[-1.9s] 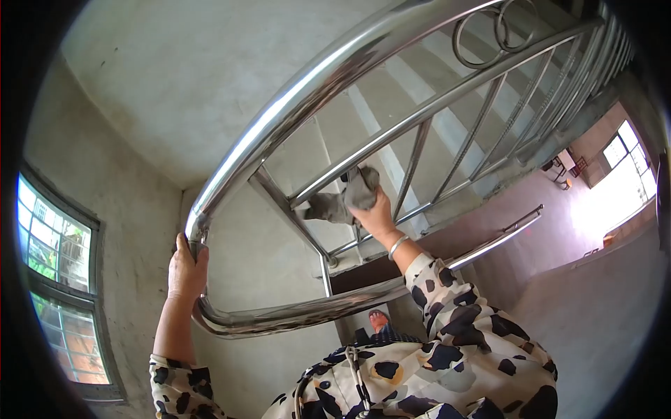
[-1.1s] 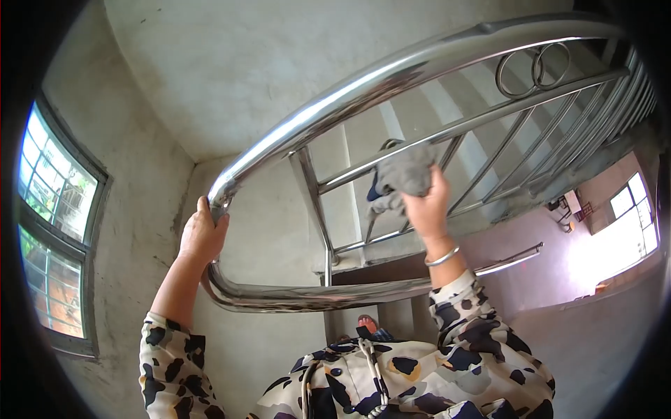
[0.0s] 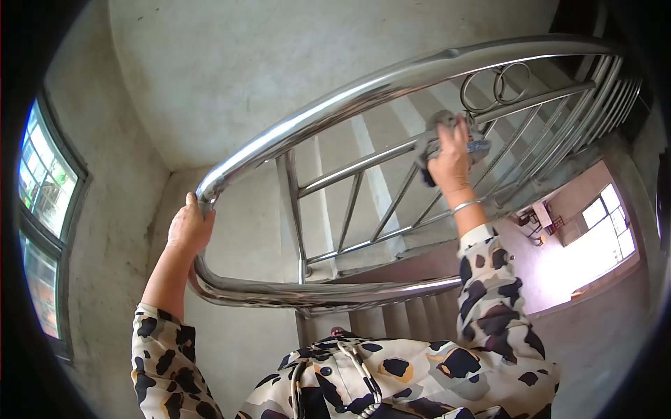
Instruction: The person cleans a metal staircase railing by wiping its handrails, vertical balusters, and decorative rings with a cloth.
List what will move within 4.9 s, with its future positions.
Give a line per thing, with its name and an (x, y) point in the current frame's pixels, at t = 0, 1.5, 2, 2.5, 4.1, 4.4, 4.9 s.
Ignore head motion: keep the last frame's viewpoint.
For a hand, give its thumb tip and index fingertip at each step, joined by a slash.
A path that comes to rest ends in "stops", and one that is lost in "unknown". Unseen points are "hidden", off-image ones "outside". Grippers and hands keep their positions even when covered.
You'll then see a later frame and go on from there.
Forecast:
gray and navy cleaning cloth: (446, 145) (412, 188) (391, 226) (351, 193) (292, 185) (303, 192) (287, 198)
right hand: (439, 151)/(435, 126) (423, 158)/(419, 152) (400, 206)/(391, 203) (360, 179)/(361, 169) (286, 172)/(288, 142) (314, 185)/(313, 179) (301, 179)/(299, 155)

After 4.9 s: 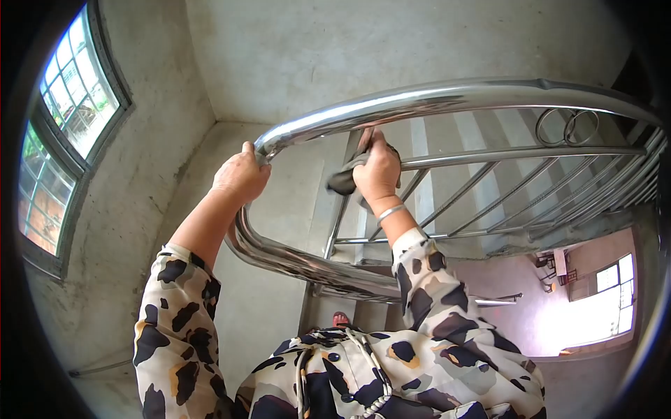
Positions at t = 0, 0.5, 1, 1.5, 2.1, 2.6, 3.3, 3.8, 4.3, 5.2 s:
gray and navy cleaning cloth: (350, 174) (338, 162) (337, 196) (342, 206) (349, 196) (328, 232) (341, 221) (416, 86) (210, 186) (296, 244)
left hand: (265, 167)/(248, 155) (266, 167)/(248, 153) (265, 167)/(247, 154) (267, 166)/(248, 153) (266, 167)/(247, 152) (267, 165)/(249, 152) (265, 165)/(247, 155) (263, 161)/(248, 155) (187, 210)/(196, 210) (224, 156)/(213, 150)
right hand: (369, 158)/(373, 134) (348, 147)/(379, 132) (347, 191)/(335, 178) (320, 221)/(320, 219) (361, 192)/(365, 182) (343, 229)/(339, 216) (350, 212)/(351, 205) (434, 93)/(425, 59) (227, 202)/(212, 193) (325, 300)/(313, 300)

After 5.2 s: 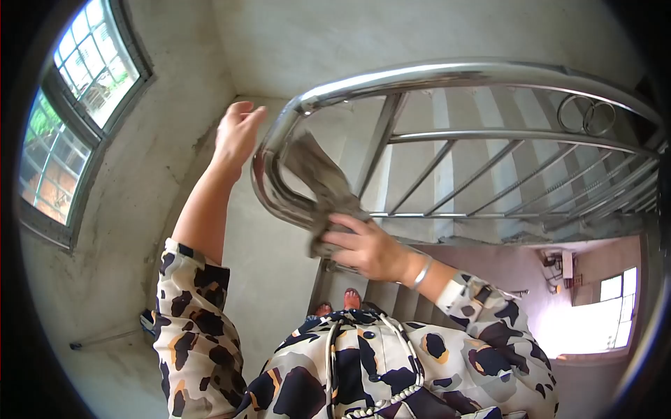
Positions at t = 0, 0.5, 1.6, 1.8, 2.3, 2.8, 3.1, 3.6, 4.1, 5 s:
gray and navy cleaning cloth: (328, 199) (354, 231) (435, 264) (460, 274) (461, 278) (448, 285) (458, 290) (561, 157) (475, 214) (465, 222)
left hand: (261, 109)/(249, 105) (297, 148)/(283, 110) (274, 141)/(271, 111) (261, 141)/(260, 114) (267, 169)/(233, 149) (268, 167)/(232, 151) (269, 170)/(232, 154) (280, 177)/(237, 177) (276, 177)/(232, 178) (274, 176)/(231, 175)
right hand: (353, 258)/(341, 257) (353, 278)/(344, 271) (428, 279)/(433, 267) (456, 285)/(462, 275) (461, 281)/(465, 272) (449, 292)/(458, 280) (466, 281)/(472, 275) (559, 164)/(578, 157) (480, 213)/(486, 204) (467, 222)/(477, 210)

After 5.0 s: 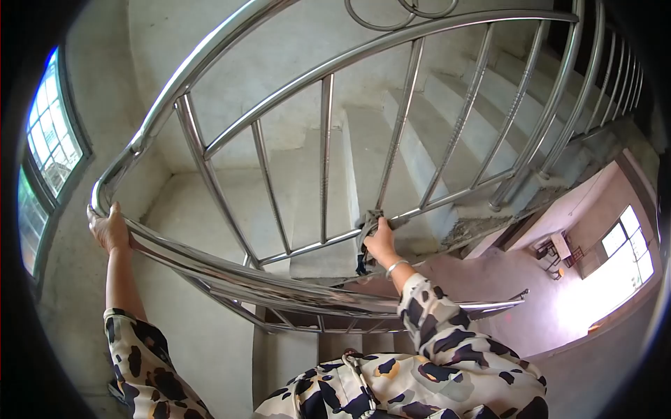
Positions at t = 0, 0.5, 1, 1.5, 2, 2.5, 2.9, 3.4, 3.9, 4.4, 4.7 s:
gray and navy cleaning cloth: (367, 235) (321, 135) (328, 212) (323, 207) (267, 148) (290, 249) (273, 166) (319, 250) (425, 59) (415, 107) (387, 203)
right hand: (369, 233)/(380, 215) (315, 143)/(335, 124) (331, 199)/(332, 191) (322, 201)/(330, 190) (259, 149)/(271, 132) (281, 243)/(284, 236) (267, 166)/(268, 156) (320, 230)/(319, 227) (436, 51)/(445, 46) (398, 120)/(423, 105) (376, 212)/(393, 197)

